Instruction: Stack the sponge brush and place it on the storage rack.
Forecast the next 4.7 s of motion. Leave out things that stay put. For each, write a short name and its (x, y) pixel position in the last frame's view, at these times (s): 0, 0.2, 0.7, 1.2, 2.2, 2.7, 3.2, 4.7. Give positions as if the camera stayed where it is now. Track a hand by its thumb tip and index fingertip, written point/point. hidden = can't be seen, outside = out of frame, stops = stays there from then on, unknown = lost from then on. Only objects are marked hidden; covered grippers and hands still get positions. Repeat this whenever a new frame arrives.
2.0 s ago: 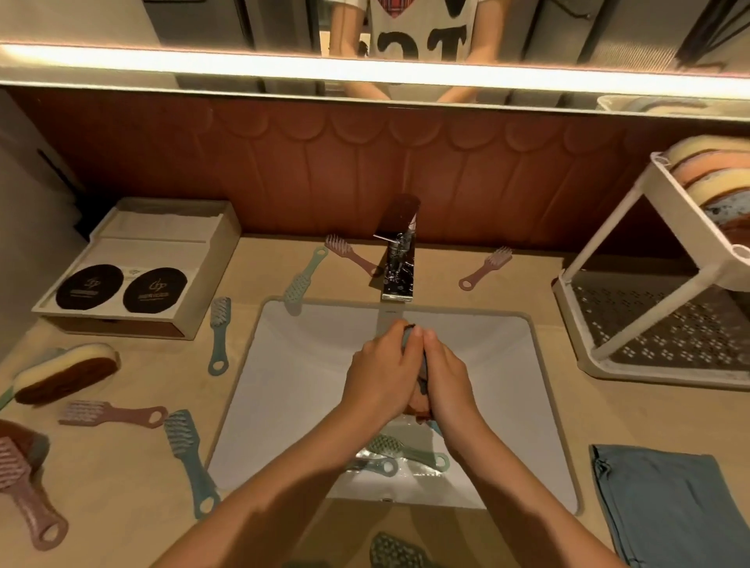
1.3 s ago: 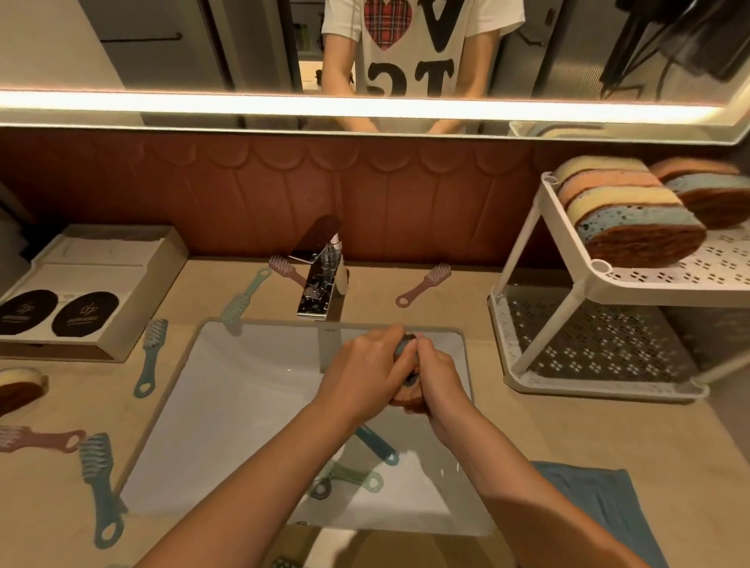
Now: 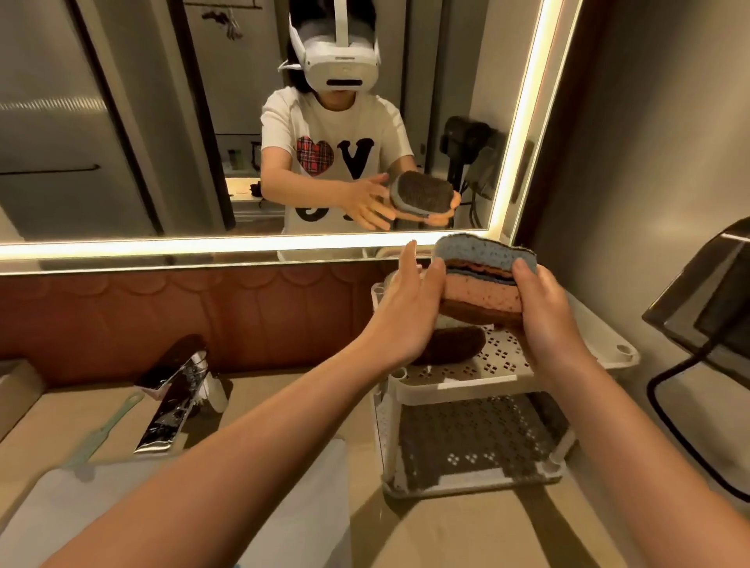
stacked blue and orange sponges: (483, 279) (513, 286) (522, 310) (514, 326) (508, 314) (516, 315) stops
left hand: (443, 257)/(432, 241) (477, 310)/(461, 288) (471, 326)/(456, 287) (470, 327)/(456, 286) (443, 327)/(441, 296) (234, 403)/(252, 393) outside outside
right hand: (516, 257)/(498, 260) (549, 263)/(531, 272) (550, 282)/(537, 299) (532, 291)/(527, 321) (492, 293)/(490, 288) (286, 386)/(283, 378) (41, 510)/(46, 509) outside

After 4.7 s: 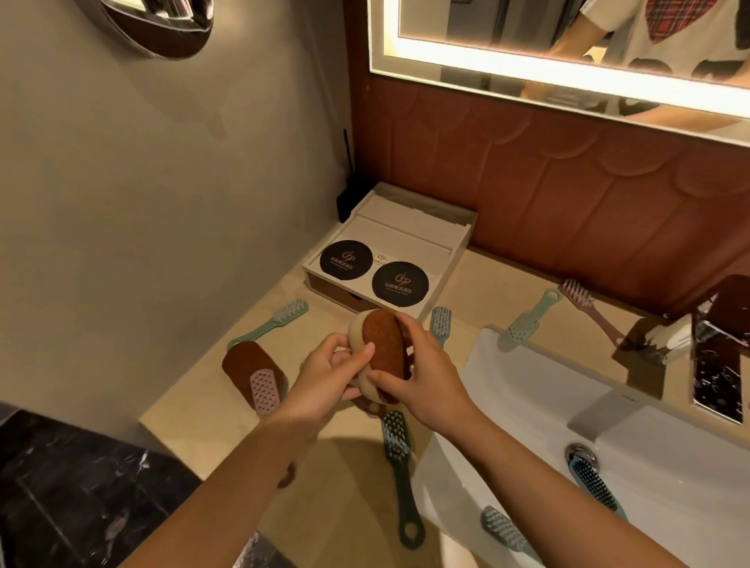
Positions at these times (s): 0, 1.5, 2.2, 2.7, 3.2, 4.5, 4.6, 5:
yellow and brown sponge: (381, 355) (486, 376) outside outside hidden hidden hidden hidden
blue and brown sponge: (248, 367) (359, 359) (595, 435) outside outside outside outside outside
left hand: (370, 343)/(372, 350) (368, 334)/(368, 338) (595, 383)/(646, 429) outside outside unknown
right hand: (364, 368)/(390, 307) (493, 371)/(485, 333) outside/(709, 445) outside unknown

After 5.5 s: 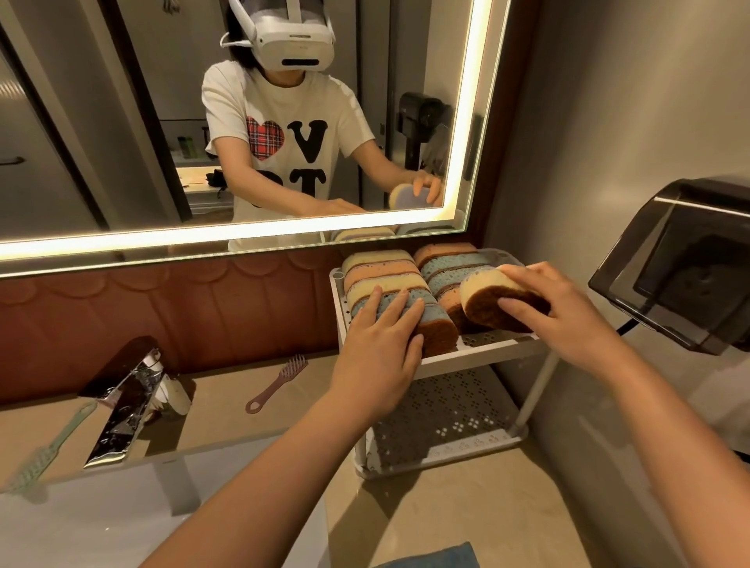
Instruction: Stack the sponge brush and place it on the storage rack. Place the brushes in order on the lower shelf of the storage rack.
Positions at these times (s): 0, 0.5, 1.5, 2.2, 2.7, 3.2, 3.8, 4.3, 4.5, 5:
yellow and brown sponge: (502, 300) (483, 318) (523, 303) stops
light green brush: hidden hidden hidden outside outside outside outside outside outside (256, 489)
light green brush: hidden hidden hidden outside outside outside outside outside outside (411, 451)
left hand: (425, 327)/(423, 285) (424, 331)/(422, 287) (370, 356)/(377, 318) outside/(70, 547) outside outside outside outside outside (201, 516)/(205, 510)
right hand: (500, 299)/(492, 264) (487, 323)/(471, 286) (422, 335)/(415, 289) (166, 519)/(161, 496) outside outside outside outside/(170, 557) (260, 543)/(256, 504) (396, 452)/(398, 437)

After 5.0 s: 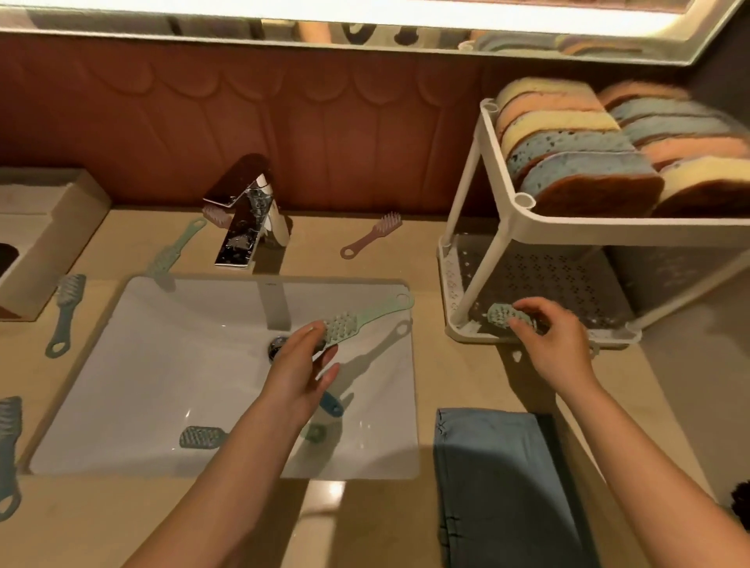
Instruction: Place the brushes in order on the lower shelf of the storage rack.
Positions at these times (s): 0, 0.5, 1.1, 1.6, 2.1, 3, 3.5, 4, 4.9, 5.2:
light green brush: (361, 319) (395, 323) (429, 341) (488, 338) (499, 304) (505, 312) stops
light green brush: (525, 320) (491, 323) (503, 329) stops
light green brush: (307, 432) (307, 432) (307, 432) (307, 432) (307, 432) (307, 432) (307, 432) (276, 417) (280, 386) (302, 361)
gray-blue brush: (213, 438) (213, 438) (213, 438) (213, 438) (213, 438) (213, 438) (213, 438) (234, 436) (207, 381) (206, 362)
left hand: (324, 325)/(328, 321) (359, 331)/(365, 325) (394, 333)/(401, 330) (464, 320)/(463, 313) (483, 284)/(471, 280) (423, 334)/(422, 331) (254, 407)/(253, 395) (210, 438)/(208, 422) (194, 377)/(185, 363) (218, 350)/(208, 338)
right hand: (508, 317)/(511, 305) (481, 318)/(480, 317) (484, 325)/(478, 309) (482, 342)/(478, 321) (502, 309)/(500, 297) (481, 330)/(479, 326) (348, 395)/(354, 390) (273, 420)/(284, 409) (275, 386)/(285, 381) (300, 365)/(307, 357)

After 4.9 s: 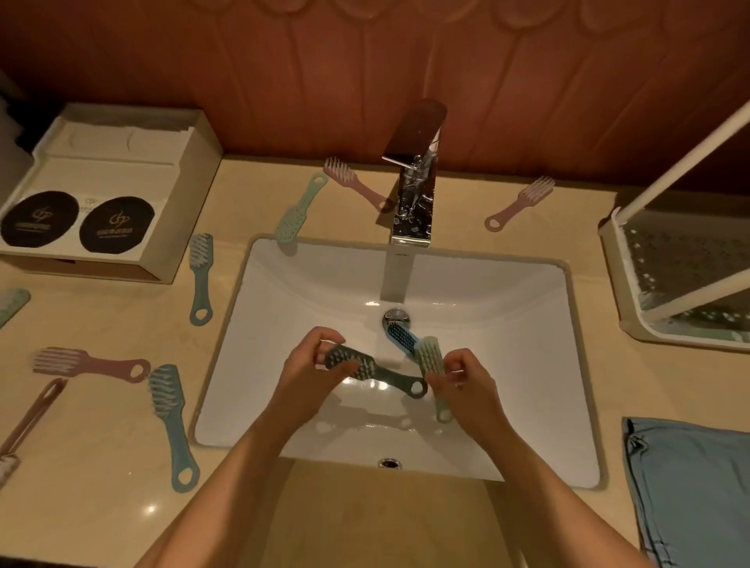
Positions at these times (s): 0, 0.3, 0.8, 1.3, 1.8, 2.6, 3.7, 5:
light green brush: (435, 375) (497, 362) (714, 354) (743, 310) (672, 287) (689, 294) stops
gray-blue brush: (375, 370) (418, 364) (583, 362) (683, 359) (690, 357) outside (665, 260) (682, 270)
left hand: (353, 362)/(346, 347) (403, 342)/(402, 330) (540, 329)/(553, 295) (614, 301)/(619, 307) (603, 308)/(613, 317) (695, 330)/(692, 335) (744, 294)/(715, 289) (480, 360)/(486, 363)
right hand: (428, 374)/(443, 371) (481, 362)/(496, 356) (666, 356)/(689, 336) (741, 314)/(742, 298) (672, 282)/(667, 276) (741, 353)/(707, 324) (659, 255)/(669, 237) (535, 366)/(525, 374)

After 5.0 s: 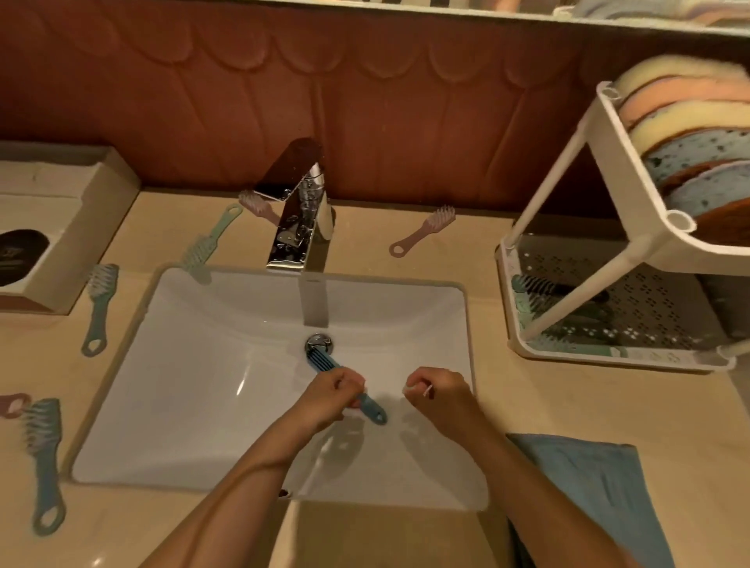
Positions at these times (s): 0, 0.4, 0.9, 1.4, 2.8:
pink brush: (423, 231) (423, 231) (413, 236) (402, 244) (396, 270)
pink brush: (261, 208) (261, 208) (261, 208) (245, 214) (245, 252)
left hand: (360, 383)/(366, 385) (268, 366)/(273, 370) (251, 278)/(253, 272) (266, 266)/(281, 236) (274, 280)/(281, 289)
right hand: (411, 386)/(407, 395) (364, 319)/(369, 304) (376, 282)/(389, 251) (371, 285)/(382, 266) (388, 292)/(401, 284)

